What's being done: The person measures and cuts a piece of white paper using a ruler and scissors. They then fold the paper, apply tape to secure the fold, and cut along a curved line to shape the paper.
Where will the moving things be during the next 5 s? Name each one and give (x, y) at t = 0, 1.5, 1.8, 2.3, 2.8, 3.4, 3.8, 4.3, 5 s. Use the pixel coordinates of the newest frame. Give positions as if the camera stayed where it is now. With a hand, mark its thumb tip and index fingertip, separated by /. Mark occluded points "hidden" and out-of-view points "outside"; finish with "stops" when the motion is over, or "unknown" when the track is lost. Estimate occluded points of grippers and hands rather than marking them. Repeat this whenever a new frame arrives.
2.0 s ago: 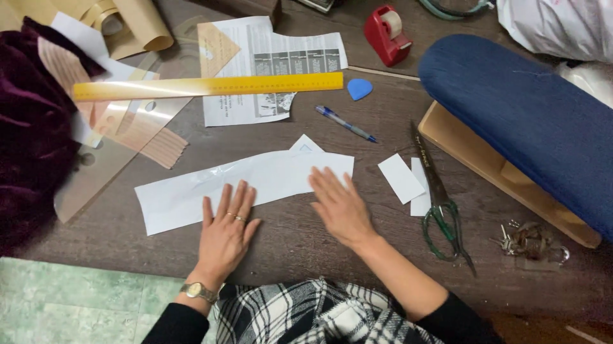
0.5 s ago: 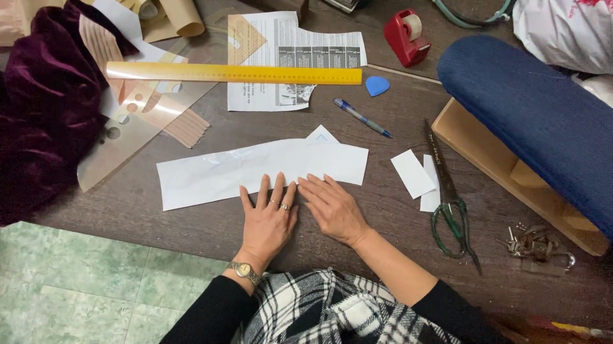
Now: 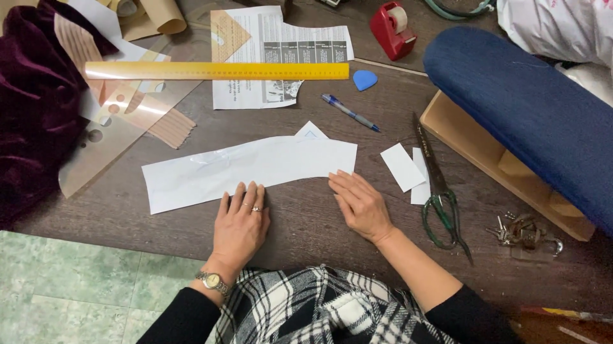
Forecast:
left hand: (266, 211)/(262, 187) (251, 209)/(255, 189) (250, 210)/(257, 188) (250, 210)/(256, 188) (249, 210)/(256, 188) (250, 210)/(257, 188) (250, 210)/(257, 188) (250, 207)/(254, 187) (236, 94)/(236, 79)
right hand: (334, 195)/(328, 183) (346, 190)/(340, 181) (347, 190)/(341, 180) (346, 190)/(340, 181) (346, 190)/(340, 181) (346, 190)/(340, 181) (346, 190)/(340, 181) (346, 189)/(341, 180) (334, 153)/(331, 141)

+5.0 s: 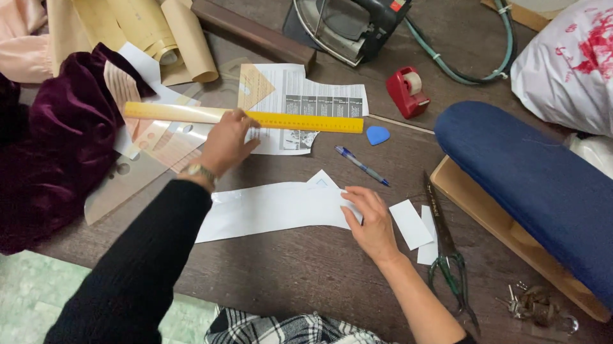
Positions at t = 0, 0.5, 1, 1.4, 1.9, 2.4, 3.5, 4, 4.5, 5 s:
curved white paper pattern strip: (263, 207) (265, 207) (268, 199) (266, 194) (269, 193) (265, 195) (268, 171) (265, 173) (263, 163) (263, 163)
long yellow ruler: (244, 118) (245, 118) (231, 124) (153, 227) (168, 229) (167, 229) (184, 237) (185, 231) (189, 223) (187, 214)
blue ballpoint pen: (363, 166) (363, 166) (363, 166) (363, 166) (363, 166) (363, 166) (363, 166) (363, 166) (362, 162) (369, 201)
left hand: (256, 142)/(258, 128) (269, 130)/(266, 111) (240, 127)/(236, 123) (143, 194)/(149, 210) (183, 205)/(164, 214) (183, 213)/(169, 219) (205, 218)/(183, 217) (206, 215)/(184, 215) (209, 213)/(186, 210) (210, 208)/(190, 204)
right hand: (344, 208)/(342, 196) (328, 224)/(332, 192) (330, 223)/(342, 189) (331, 218)/(346, 185) (330, 219)/(344, 194) (336, 207)/(338, 200) (329, 213)/(328, 221) (325, 217)/(328, 225) (371, 169)/(372, 167) (356, 194)/(356, 191)

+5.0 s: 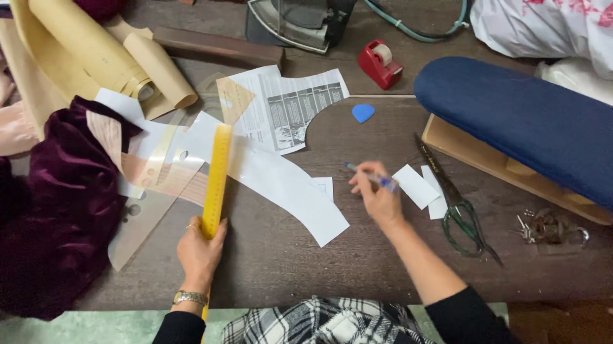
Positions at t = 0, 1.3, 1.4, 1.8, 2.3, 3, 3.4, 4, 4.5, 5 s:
long yellow ruler: (208, 235) (210, 239) (212, 240) (217, 249) (196, 257) (190, 258) (188, 259) (189, 260) (186, 256) (190, 264)
blue ballpoint pen: (372, 176) (362, 196) (361, 196) (343, 204) (343, 186) (335, 179) stops
left hand: (227, 224)/(207, 225) (237, 233)/(216, 206) (240, 234)/(218, 209) (241, 240)/(229, 215) (219, 241)/(214, 233) (221, 233)/(216, 232) (222, 235)/(216, 234) (217, 231)/(211, 231) (215, 227)/(209, 230) (224, 236)/(218, 236)
right hand: (359, 173)/(357, 170) (351, 195)/(346, 185) (351, 194)/(346, 184) (334, 205)/(328, 194) (337, 185)/(329, 174) (320, 182)/(321, 172) (322, 182)/(321, 177) stops

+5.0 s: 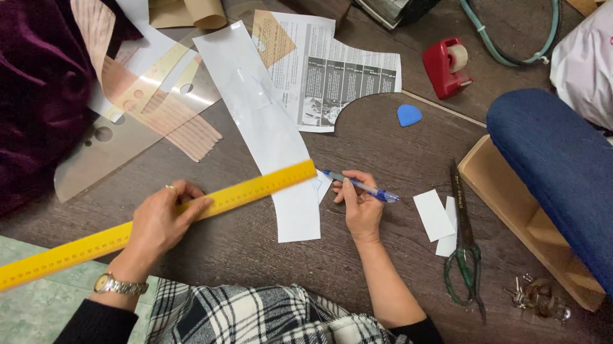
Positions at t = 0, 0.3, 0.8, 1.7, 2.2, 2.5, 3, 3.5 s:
blue ballpoint pen: (358, 185) (358, 188) (356, 189) (357, 194) (361, 200) stops
right hand: (345, 180)/(343, 174) (344, 183)/(343, 175) (342, 184)/(341, 179) (342, 185)/(339, 182) (344, 191)/(342, 185) (345, 190)/(342, 186) (345, 192)/(342, 189) (344, 193)/(341, 191)

